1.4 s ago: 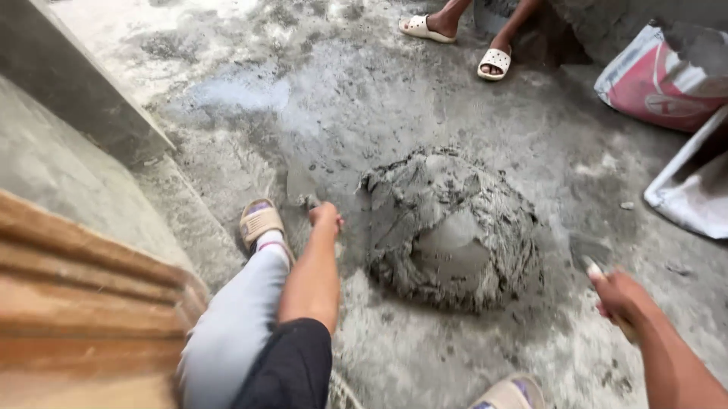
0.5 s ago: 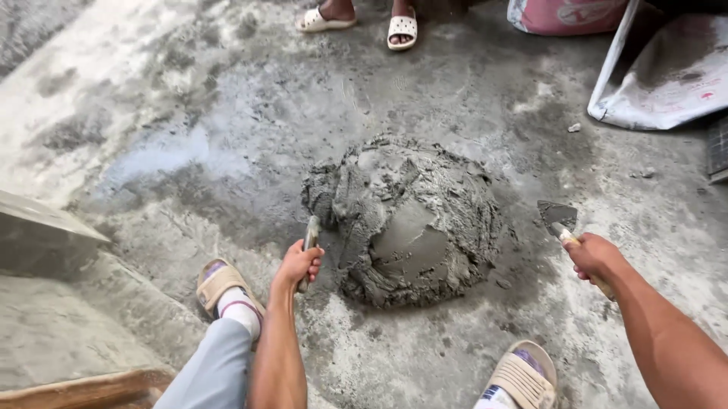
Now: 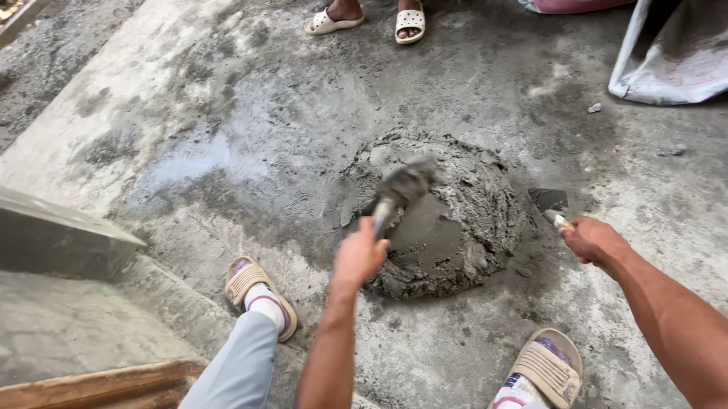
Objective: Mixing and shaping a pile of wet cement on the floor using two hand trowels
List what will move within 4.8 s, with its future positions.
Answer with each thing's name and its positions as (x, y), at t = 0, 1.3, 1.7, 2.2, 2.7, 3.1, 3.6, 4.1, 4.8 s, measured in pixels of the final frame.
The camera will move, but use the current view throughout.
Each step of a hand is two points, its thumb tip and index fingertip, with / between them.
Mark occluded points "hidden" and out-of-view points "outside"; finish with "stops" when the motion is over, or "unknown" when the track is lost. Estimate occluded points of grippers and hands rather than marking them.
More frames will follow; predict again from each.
large pointed trowel with dark handle: (396, 195) (271, 177) (273, 169) (315, 173) (318, 191) (384, 188) (335, 179) (241, 197) (260, 158)
small trowel with light wooden handle: (553, 211) (529, 220) (526, 212) (525, 207) (522, 204) (518, 213) (521, 218) (521, 217) (530, 209)
left hand: (382, 245)/(368, 230) (294, 197)/(297, 204) (280, 194)/(281, 200) (309, 207)/(307, 203) (331, 233)/(316, 218) (374, 244)/(369, 212) (341, 218)/(321, 189) (247, 203)/(268, 210) (266, 186)/(274, 187)
right hand: (565, 227)/(566, 236) (543, 238)/(551, 238) (537, 233)/(544, 234) (536, 230)/(547, 229) (533, 224)/(540, 229) (529, 234)/(534, 230) (532, 241)/(536, 241) (527, 245)/(534, 238) (541, 241)/(548, 225)

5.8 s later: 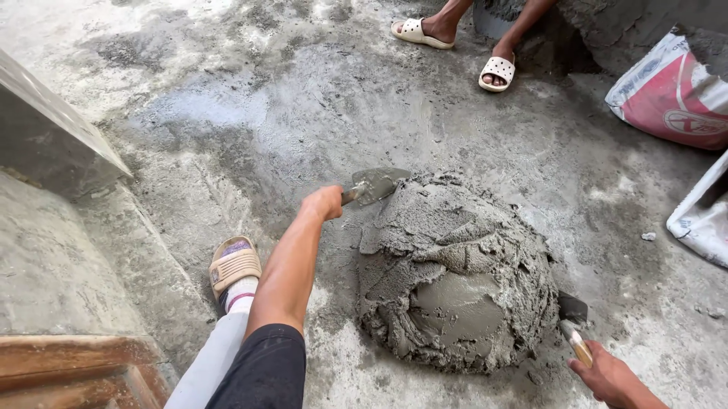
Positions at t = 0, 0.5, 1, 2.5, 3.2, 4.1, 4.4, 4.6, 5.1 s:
large pointed trowel with dark handle: (370, 187) (370, 212) (430, 240) (448, 241) (474, 258) (469, 256) (455, 248) (469, 252) (492, 249)
small trowel with light wooden handle: (571, 323) (566, 325) (563, 326) (491, 300) (503, 283) (535, 273) (497, 293) (509, 269) (487, 272)
left hand: (334, 213)/(340, 211) (357, 268)/(352, 244) (417, 303)/(402, 300) (432, 307)/(440, 301) (447, 320)/(455, 315) (442, 316)/(449, 309) (437, 309)/(446, 306) (447, 318)/(455, 313) (461, 320)/(462, 307)
right hand: (571, 360)/(587, 343) (564, 362)/(573, 341) (564, 364)/(568, 375) (518, 343)/(518, 320) (529, 326)/(524, 311) (538, 325)/(538, 300) (518, 341)/(518, 311) (527, 314)/(527, 291) (507, 321)/(510, 294)

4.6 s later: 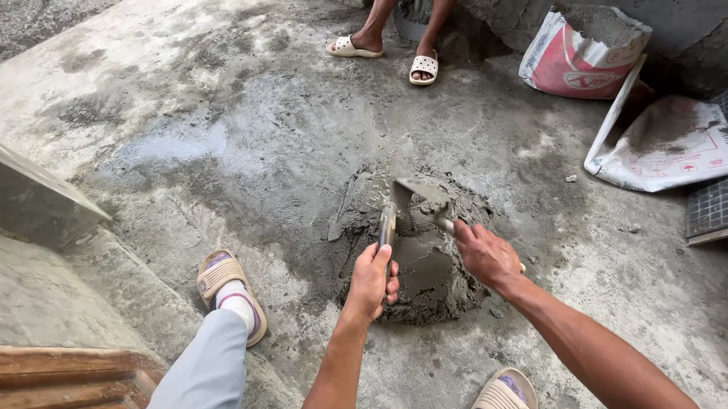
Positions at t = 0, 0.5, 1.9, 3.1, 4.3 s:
large pointed trowel with dark handle: (391, 193) (409, 187) hidden (300, 262) (315, 247)
small trowel with light wooden handle: (438, 208) (420, 213) (485, 215) (584, 293) (531, 262)
left hand: (384, 248)/(393, 245) (396, 247)/(399, 240) (264, 204)/(267, 211) (308, 305)/(310, 314) (327, 292)/(320, 292)
right hand: (458, 239)/(457, 223) (442, 248)/(443, 227) (460, 245)/(462, 239) (579, 305)/(585, 312) (544, 288)/(538, 276)

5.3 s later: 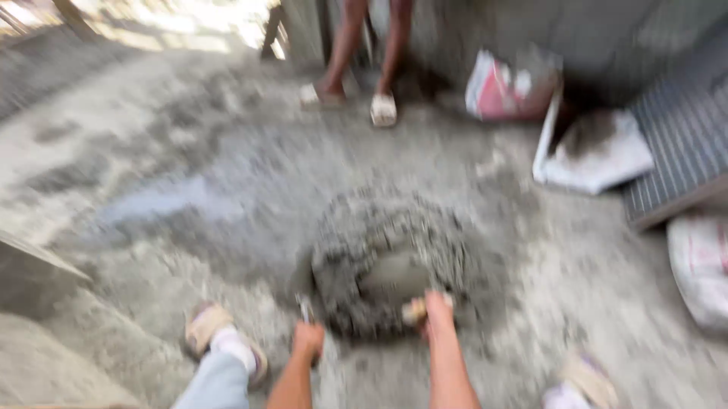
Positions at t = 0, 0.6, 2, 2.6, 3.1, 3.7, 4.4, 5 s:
large pointed trowel with dark handle: (303, 287) (303, 287) (310, 287) (310, 281) (340, 241) (372, 236) (372, 231) (366, 209)
small trowel with light wooden handle: (415, 308) (495, 292) (473, 294) (414, 248) (468, 242) (447, 305) (437, 232) (382, 251)
left hand: (315, 327)/(312, 332) (312, 329)/(305, 335) (326, 332)/(314, 337) (326, 325)/(317, 328) (351, 285)/(338, 289) (368, 275)/(354, 278) (365, 263)/(363, 276) (344, 238)/(365, 252)
right hand: (432, 292)/(426, 294) (494, 305)/(492, 308) (471, 305)/(476, 300) (418, 283)/(420, 259) (461, 266)/(473, 252) (440, 315)/(440, 320) (425, 268)/(439, 247) (399, 293)/(398, 267)

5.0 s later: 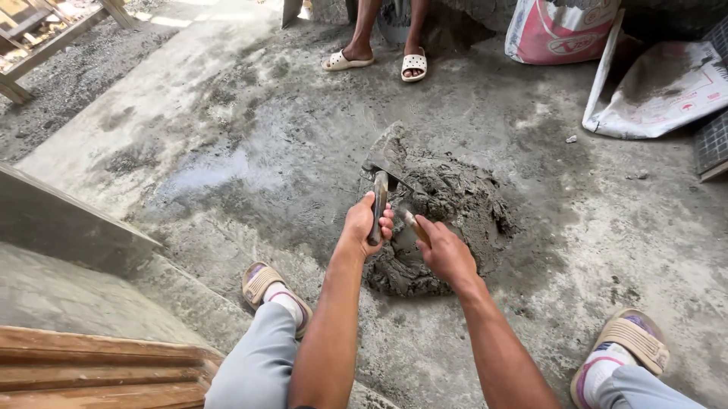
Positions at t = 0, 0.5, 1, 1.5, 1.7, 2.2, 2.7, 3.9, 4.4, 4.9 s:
large pointed trowel with dark handle: (386, 162) (417, 168) (376, 133) (373, 136) (377, 133) (415, 150) (383, 140) (415, 146) (411, 154) (412, 156)
small trowel with light wooden handle: (403, 204) (453, 178) (406, 188) (399, 198) (401, 195) (438, 163) (405, 194) (438, 177) (408, 188) (409, 187)
left hand: (364, 192)/(385, 205) (381, 189)/(392, 212) (356, 172)/(377, 187) (356, 177)/(375, 189) (360, 178)/(377, 190) (385, 188)/(396, 204) (366, 180)/(383, 192) (390, 189)/(395, 202) (377, 192)/(374, 203) (378, 194)/(377, 203)
right hand: (419, 245)/(418, 220) (451, 216)/(461, 192) (414, 225)/(417, 217) (404, 231)/(410, 221) (408, 229)/(413, 218) (440, 203)/(444, 195) (414, 228)/(413, 219) (441, 207)/(435, 199) (429, 218)/(420, 216) (424, 220)/(421, 216)

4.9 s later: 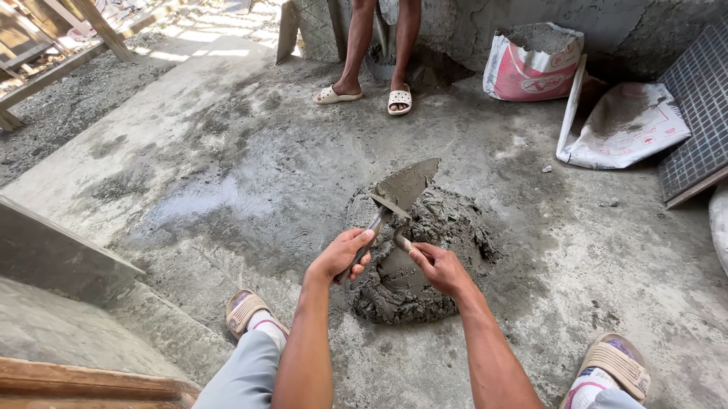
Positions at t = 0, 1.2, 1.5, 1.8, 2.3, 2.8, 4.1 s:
large pointed trowel with dark handle: (398, 193) (402, 210) (401, 213) (399, 215) (397, 213) (389, 211) (341, 251)
small trowel with light wooden handle: (397, 223) (403, 230) (406, 230) (401, 233) (402, 231) (417, 216) (413, 222)
left hand: (368, 230)/(367, 239) (360, 242)/(359, 252) (359, 245)/(355, 256) (357, 247)/(352, 259) (357, 246)/(352, 257) (355, 242)/(352, 253) (349, 290)/(340, 289)
right hand: (414, 254)/(411, 249) (423, 260)/(419, 256) (428, 257)/(424, 254) (422, 264)/(419, 258) (423, 265)/(421, 259) (430, 252)/(424, 251) (423, 256)/(430, 251)

